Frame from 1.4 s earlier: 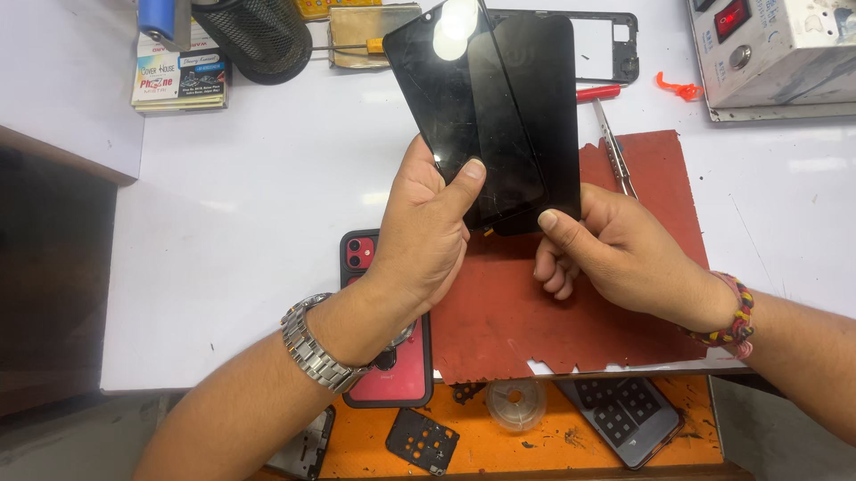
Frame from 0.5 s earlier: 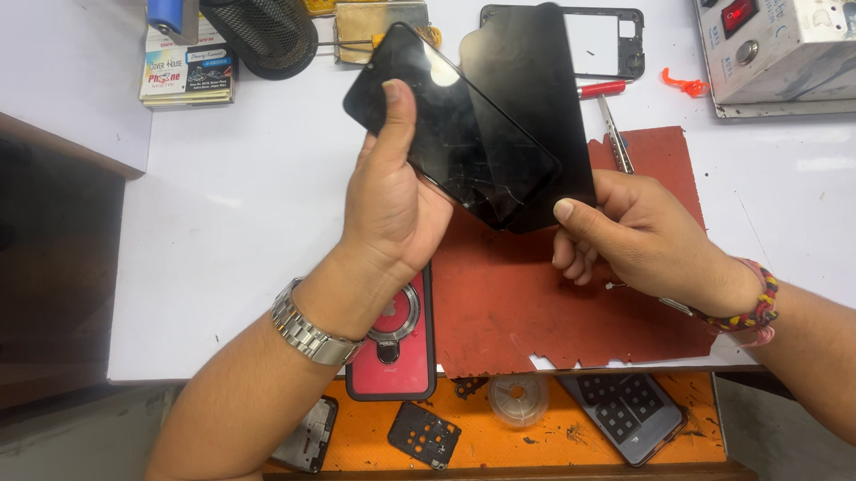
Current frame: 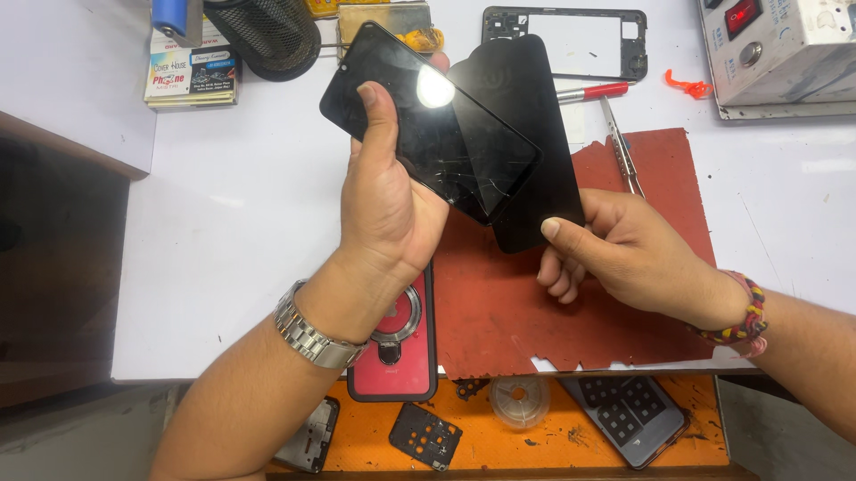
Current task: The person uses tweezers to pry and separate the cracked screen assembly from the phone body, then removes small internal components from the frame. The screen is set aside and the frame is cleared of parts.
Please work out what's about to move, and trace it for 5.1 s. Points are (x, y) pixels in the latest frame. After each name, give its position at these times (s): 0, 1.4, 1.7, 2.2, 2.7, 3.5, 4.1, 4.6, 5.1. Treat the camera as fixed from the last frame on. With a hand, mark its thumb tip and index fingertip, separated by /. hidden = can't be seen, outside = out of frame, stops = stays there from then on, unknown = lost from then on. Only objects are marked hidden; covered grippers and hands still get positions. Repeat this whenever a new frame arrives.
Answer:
black phone display with flex cable: (429, 123) (473, 120) (481, 118) (479, 107) (477, 108) (487, 121) (532, 179) (564, 263) (561, 277)
cracked front glass with black border: (431, 123) (483, 119) (488, 116) (486, 107) (497, 112) (646, 9) (609, 29) (616, 39) (616, 39)
thin black separator sheet: (532, 134) (570, 74) (562, 71) (575, 65) (548, 78) (694, 2) (643, 38) (649, 51) (649, 51)
left hand: (362, 85)/(419, 54) (460, 123)/(490, 131) (466, 123)/(496, 125) (478, 125)/(502, 118) (505, 161)/(512, 125) (501, 173)/(508, 134) (518, 191)/(525, 151) (540, 279)/(560, 241) (537, 288)/(567, 244)
right hand: (553, 228)/(547, 248) (584, 178)/(563, 192) (586, 174)/(561, 187) (597, 161)/(574, 178) (591, 162)/(577, 188) (725, 60)/(689, 80) (669, 85)/(682, 51) (563, 211)/(555, 184) (616, 122)/(592, 169)

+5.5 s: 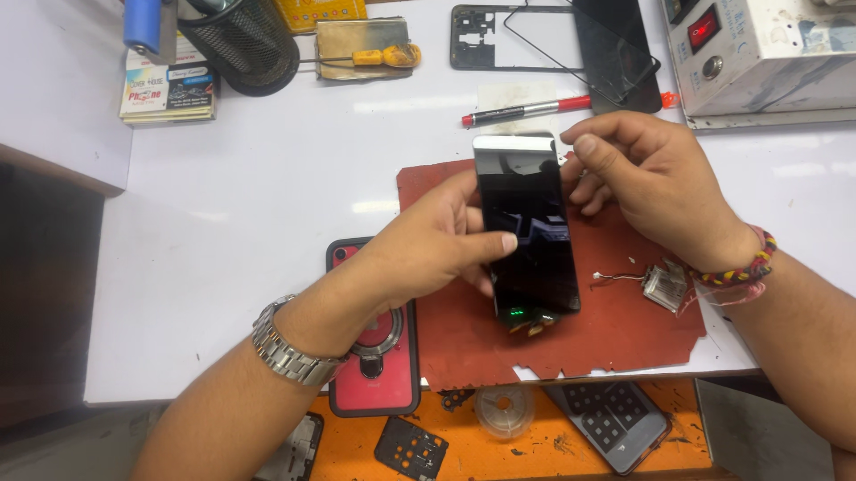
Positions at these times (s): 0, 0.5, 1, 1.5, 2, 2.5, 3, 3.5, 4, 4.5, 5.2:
black phone display with flex cable: (527, 227) (524, 184) (528, 232) (512, 247) (514, 242) (507, 207) (513, 215) (509, 215) stops
curved metal tweezers: (589, 161) (589, 161) (589, 161) (589, 161) (581, 183) (631, 130) (639, 164) (626, 228) (639, 202) (616, 200) (607, 189)
left hand: (510, 240)/(522, 189) (509, 237)/(511, 153) (479, 209)/(471, 136) (490, 260)/(487, 166) (500, 284)/(495, 218) (496, 258)/(491, 182) (517, 285)/(525, 216) (508, 287)/(484, 232) (512, 284)/(519, 237) (510, 282)/(515, 243) (515, 287)/(515, 248)
right hand: (588, 146)/(566, 144) (579, 198)/(560, 155) (573, 218)/(548, 193) (610, 188)/(605, 172) (596, 188)/(595, 166) (629, 141)/(637, 126) (638, 147)/(616, 136) (620, 238)/(617, 203) (588, 241)/(595, 234) (571, 238)/(583, 231) (565, 231)/(573, 223)

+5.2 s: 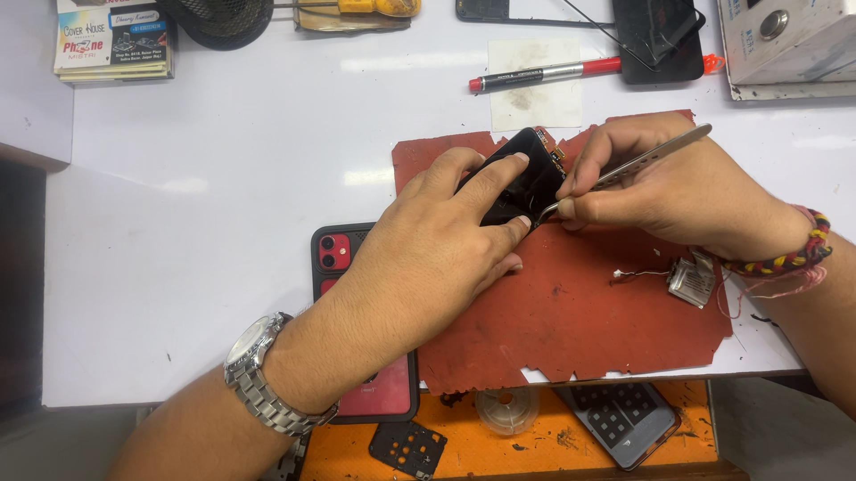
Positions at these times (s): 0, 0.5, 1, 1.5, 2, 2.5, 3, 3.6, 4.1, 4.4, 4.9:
curved metal tweezers: (629, 168) (627, 173) (624, 178) (648, 245) (643, 246) (642, 247) (632, 236) (627, 234) (625, 230) (628, 227) (627, 283)
left hand: (520, 272)/(520, 229) (519, 269)/(520, 227) (519, 269)/(517, 225) (503, 259)/(503, 223) (497, 256)/(501, 217) (496, 258)/(501, 221) (494, 269)/(497, 226) stops
right hand: (574, 211)/(583, 203) (575, 213)/(584, 202) (575, 219)/(586, 208) (584, 257)/(613, 249) (580, 259)/(605, 252) (580, 263)/(603, 253) (578, 258)/(598, 252) (568, 255)/(594, 250) (564, 248)/(589, 245) (563, 244)/(596, 245) (571, 280)/(576, 270)

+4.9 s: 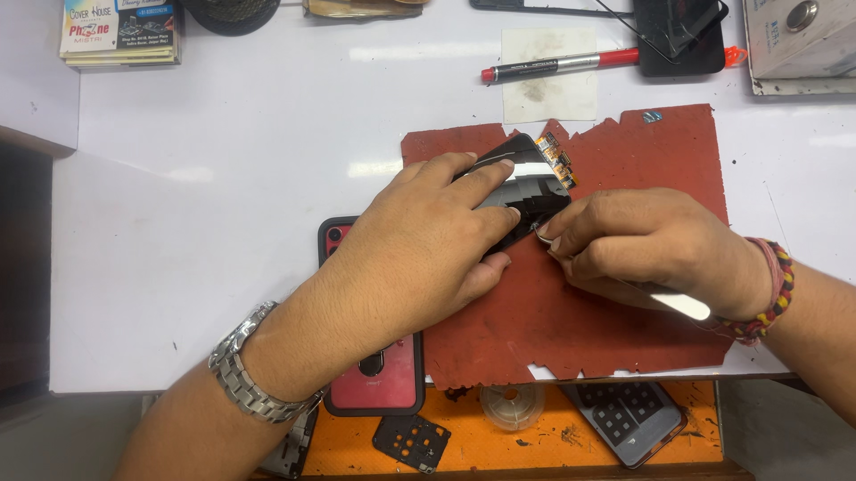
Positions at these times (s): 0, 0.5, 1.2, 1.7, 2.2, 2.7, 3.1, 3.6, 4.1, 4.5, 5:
black phone display with flex cable: (516, 188) (514, 189) (513, 190) (515, 193) (525, 191) (528, 201) (529, 200) (529, 202) (529, 201) (523, 197) (520, 192)
curved metal tweezers: (635, 281) (644, 291) (637, 226) (648, 232) (655, 255) (674, 250) (665, 252) (665, 235) (666, 227) (621, 276) (612, 269)
left hand: (505, 265)/(505, 220) (503, 265)/(503, 222) (504, 271)/(503, 223) (500, 257)/(509, 223) (499, 255)/(516, 209) (490, 244)/(512, 221) (494, 245)/(511, 229) (490, 247)/(507, 234) (492, 247)/(512, 233) (495, 255)/(509, 234) (503, 259)/(512, 234)
right hand: (578, 277)/(584, 267) (579, 256)/(578, 246) (575, 245)/(599, 241) (582, 249)/(611, 247) (590, 266)/(612, 258) (594, 253)/(631, 250) (591, 259)/(623, 255) (591, 248)/(625, 242) (595, 235)/(621, 230) (552, 259)/(546, 234) (547, 253)/(542, 236)

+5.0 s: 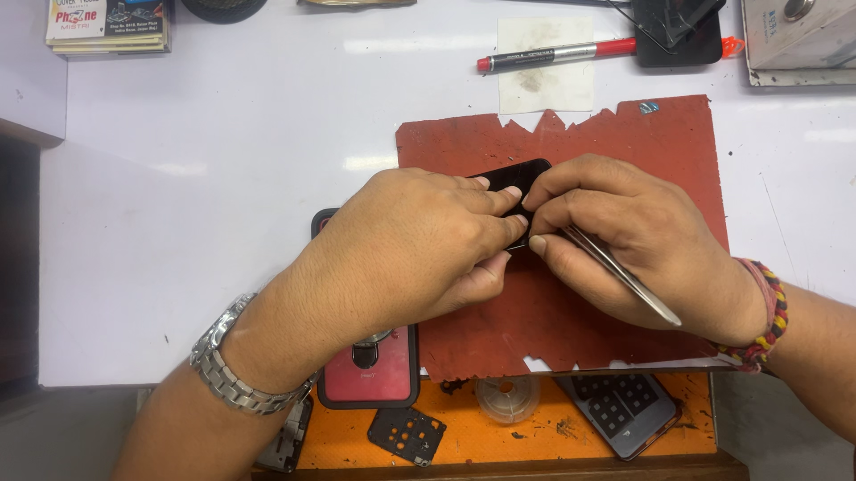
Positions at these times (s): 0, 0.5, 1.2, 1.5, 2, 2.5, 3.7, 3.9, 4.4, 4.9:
black phone display with flex cable: (516, 184) (525, 199) (525, 198) (524, 199) (523, 199) (515, 192) (514, 168) stops
curved metal tweezers: (609, 262) (651, 243) (654, 251) (650, 238) (659, 260) (654, 256) (629, 218) stops
left hand: (499, 252)/(508, 227) (492, 252)/(507, 225) (489, 253)/(507, 225) (490, 256)/(505, 226) (489, 253)/(505, 226) (492, 250)/(515, 222) (504, 221)/(498, 149) stops
right hand: (544, 246)/(538, 229) (584, 241)/(579, 233) (588, 266)/(590, 259) (583, 254)/(589, 252) (585, 276)/(590, 268) (586, 268)/(591, 254) (581, 236)/(584, 227) (583, 225)/(587, 219) stops

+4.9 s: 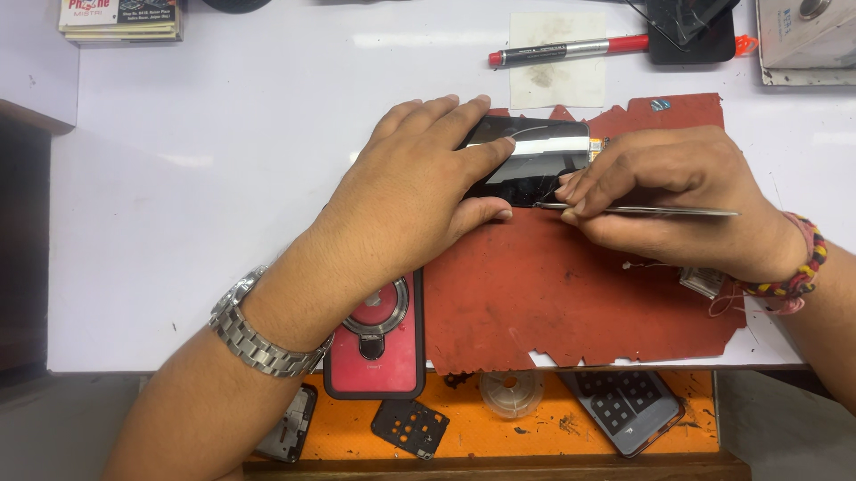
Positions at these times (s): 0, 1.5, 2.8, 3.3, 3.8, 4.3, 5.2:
curved metal tweezers: (637, 210) (642, 226) (638, 218) (642, 212) (635, 214) stops

